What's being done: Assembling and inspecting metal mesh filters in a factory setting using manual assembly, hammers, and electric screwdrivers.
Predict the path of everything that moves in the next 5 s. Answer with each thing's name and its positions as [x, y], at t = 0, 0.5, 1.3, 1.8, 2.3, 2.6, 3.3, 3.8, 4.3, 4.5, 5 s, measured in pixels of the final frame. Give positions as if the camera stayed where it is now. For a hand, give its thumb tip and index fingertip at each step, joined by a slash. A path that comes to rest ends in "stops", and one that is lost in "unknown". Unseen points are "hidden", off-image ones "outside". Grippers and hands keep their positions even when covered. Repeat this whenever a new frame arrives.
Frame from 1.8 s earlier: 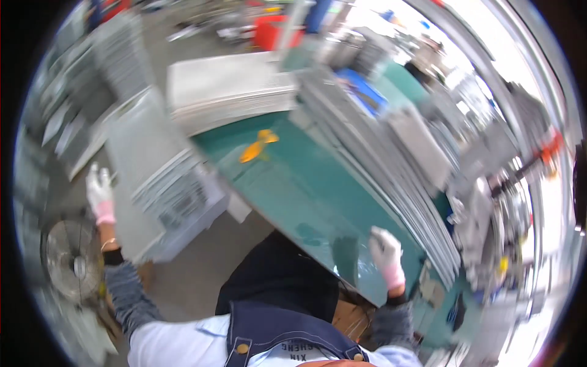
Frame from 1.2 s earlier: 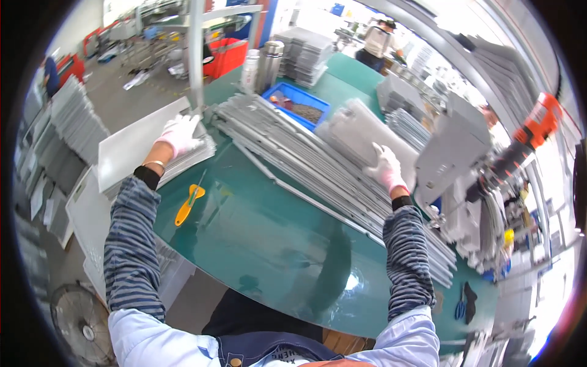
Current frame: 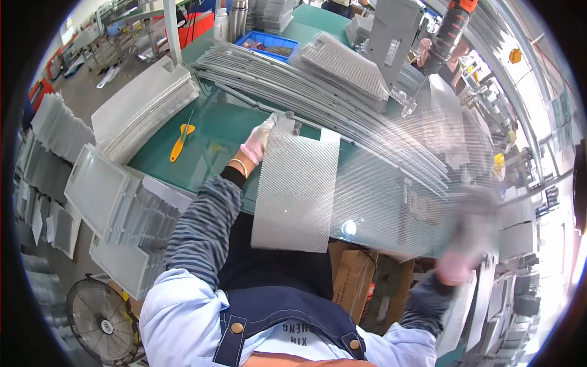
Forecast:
notched metal mesh sheet: [293, 191] [297, 203] [279, 198] [279, 197] [280, 198] [277, 196] [297, 202] [299, 207] [282, 181] [284, 176] [297, 250]
notched metal mesh sheet: hidden hidden [464, 309] [464, 309] [464, 313] [461, 313] [457, 249] hidden hidden hidden hidden
left hand: [275, 117]/[291, 120] [273, 118]/[300, 126] [270, 126]/[282, 126] [271, 128]/[283, 126] [273, 127]/[286, 127] [270, 126]/[283, 126] [276, 122]/[295, 129] [278, 126]/[297, 130] [250, 112]/[264, 107] [252, 104]/[267, 98] [288, 176]/[312, 174]
right hand: [458, 203]/[467, 188] [326, 207]/[328, 195] [457, 304]/[469, 302] [498, 334]/[502, 334] [437, 318]/[455, 315] [440, 320]/[459, 317] [494, 290]/[500, 283] [335, 203]/[338, 194] [308, 208]/[316, 193] [315, 215]/[316, 205] [348, 223]/[345, 214]

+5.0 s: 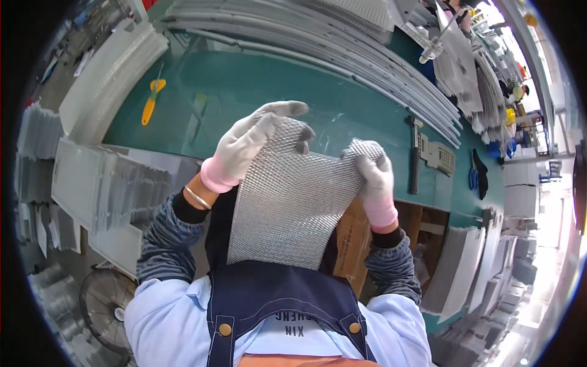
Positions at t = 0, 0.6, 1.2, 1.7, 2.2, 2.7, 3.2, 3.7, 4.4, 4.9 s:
notched metal mesh sheet: [292, 202] [295, 187] [289, 184] [281, 192] [288, 179] [289, 180] [288, 180] [279, 187] [283, 188] [284, 177]
small olive-gray metal plate: [429, 151] [435, 144] [441, 137] [310, 105] [310, 118] [308, 116] [310, 125] [309, 137] [297, 135] [304, 130]
aluminum frame strip: [339, 72] [339, 72] [339, 72] [339, 72] [339, 72] [339, 72] [339, 72] [339, 72] [339, 72] [318, 62]
left hand: [267, 111]/[301, 105] [309, 143]/[308, 136] [313, 140]/[317, 127] [306, 144]/[328, 125] [284, 120]/[296, 102] [281, 124]/[280, 120] [290, 118]/[295, 114] [297, 125]/[301, 119] [312, 146]/[311, 139] [252, 106]/[260, 112]
right hand: [352, 166]/[348, 154] [417, 138]/[421, 137] [436, 135]/[438, 130] [320, 106]/[315, 99] [318, 115]/[309, 110] [319, 116]/[310, 107] [318, 128]/[306, 119] [310, 155]/[308, 147] [328, 142]/[329, 139] [377, 88]/[379, 88]

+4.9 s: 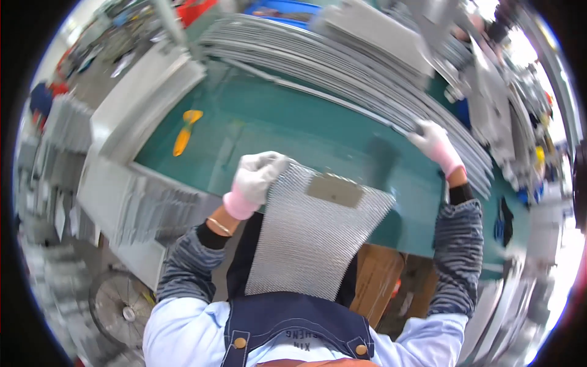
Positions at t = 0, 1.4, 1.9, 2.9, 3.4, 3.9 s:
notched metal mesh sheet: [310, 234] [297, 265] [307, 274] [342, 249] [320, 245] [303, 238]
small olive-gray metal plate: [335, 190] [349, 224] [339, 230] [401, 205] [349, 183] [320, 174]
aluminum frame strip: [353, 106] [280, 169] [316, 187] [343, 169] [333, 155] [316, 159]
left hand: [285, 160]/[293, 165] [306, 204]/[317, 171] [273, 193]/[287, 172] [288, 267]/[282, 264] [273, 225]/[280, 221] [265, 219]/[268, 224]
right hand: [411, 141]/[412, 140] [362, 217]/[356, 202] [398, 249]/[390, 208] [406, 196]/[403, 171] [394, 201]/[393, 199] [323, 292]/[319, 282]

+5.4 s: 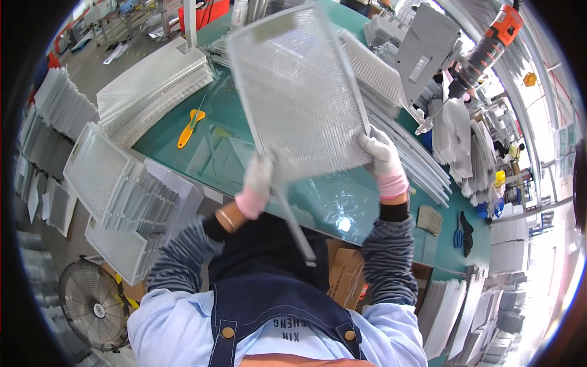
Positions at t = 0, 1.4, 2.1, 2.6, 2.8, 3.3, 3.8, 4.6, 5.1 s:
notched metal mesh sheet: [301, 96] [286, 254] [321, 154] [316, 258] [311, 258] [303, 254] [363, 144] [302, 226] [303, 238]
small olive-gray metal plate: [273, 28] hidden [406, 87] [374, 279] [367, 272] hidden hidden hidden hidden
aluminum frame strip: [252, 26] [228, 192] [386, 174] [319, 220] [291, 213] [285, 208] [374, 113] [255, 209] [249, 226]
left hand: [271, 156]/[276, 156] [313, 251]/[329, 221] [282, 134]/[277, 128] [276, 218]/[267, 209] [269, 218]/[263, 210] [257, 202]/[263, 194] [311, 110]/[301, 97] [296, 160]/[292, 119] [340, 211]/[350, 198]
right hand: [363, 140]/[350, 131] [339, 245]/[345, 235] [323, 232]/[326, 221] [341, 236]/[349, 234] [300, 228]/[304, 219] [299, 227]/[297, 208] [390, 194]/[391, 183] [366, 185]/[361, 190] [370, 205]/[387, 176]

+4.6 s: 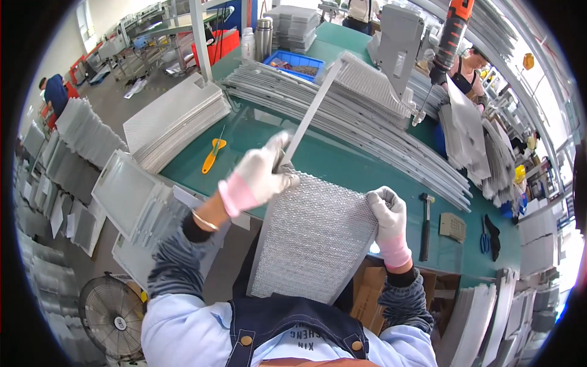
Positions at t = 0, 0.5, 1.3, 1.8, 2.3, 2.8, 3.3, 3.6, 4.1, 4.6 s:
notched metal mesh sheet: [312, 239] [312, 249] [324, 255] [331, 240] [337, 149] [304, 129] [314, 137] [310, 134] stops
small olive-gray metal plate: hidden hidden hidden [293, 293] [276, 122] [278, 113] [288, 109] stops
aluminum frame strip: [268, 225] [261, 238] [274, 247] [300, 227] [347, 118] [300, 104] [316, 121] [313, 119] stops
black-handled hammer: [426, 226] [426, 226] [426, 226] [426, 226] [428, 220] [429, 215] [431, 210] [434, 143] [408, 179] [396, 202]
left hand: [300, 178]/[295, 142] [345, 221]/[355, 208] [365, 228]/[363, 221] [274, 231]/[276, 211] [252, 103]/[251, 98] [372, 172]/[370, 141] [370, 184]/[367, 171] [366, 182]/[360, 170] stops
right hand: [371, 195]/[368, 201] [373, 212]/[391, 184] [385, 227]/[402, 211] [406, 216]/[397, 209] [423, 174]/[419, 172] [394, 200]/[392, 190] [429, 203]/[430, 198] [430, 155]/[424, 142] [385, 187]/[382, 181] [387, 204]/[385, 191]

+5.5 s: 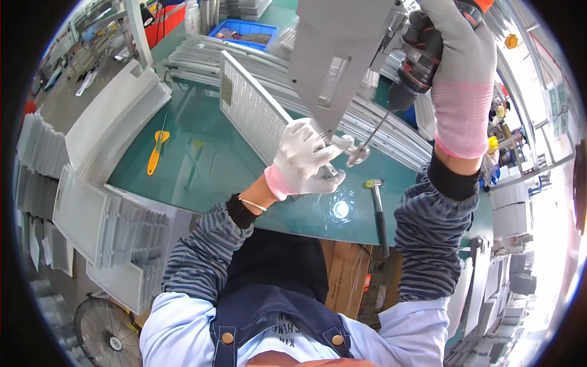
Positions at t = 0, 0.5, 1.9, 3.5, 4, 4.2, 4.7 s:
notched metal mesh sheet: [259, 112] [252, 115] [259, 116] [267, 213] [308, 193] [310, 235] [301, 235]
small olive-gray metal plate: [227, 90] [220, 91] [226, 91] [266, 155] [333, 164] [308, 221] [310, 218]
aluminum frame strip: [261, 90] [253, 81] [267, 88] [304, 191] [350, 150] [325, 218] [325, 212]
orange electric screwdriver with gray feeder: [427, 50] [389, 85] [367, 59] hidden hidden hidden [391, 129]
left hand: [338, 173]/[334, 156] [342, 173]/[357, 147] [344, 173]/[341, 158] [260, 148]/[255, 130] [315, 159]/[309, 136] [296, 216]/[298, 200] [294, 219]/[291, 205]
right hand: outside [392, 37]/[387, 40] [402, 16]/[361, 4] unknown

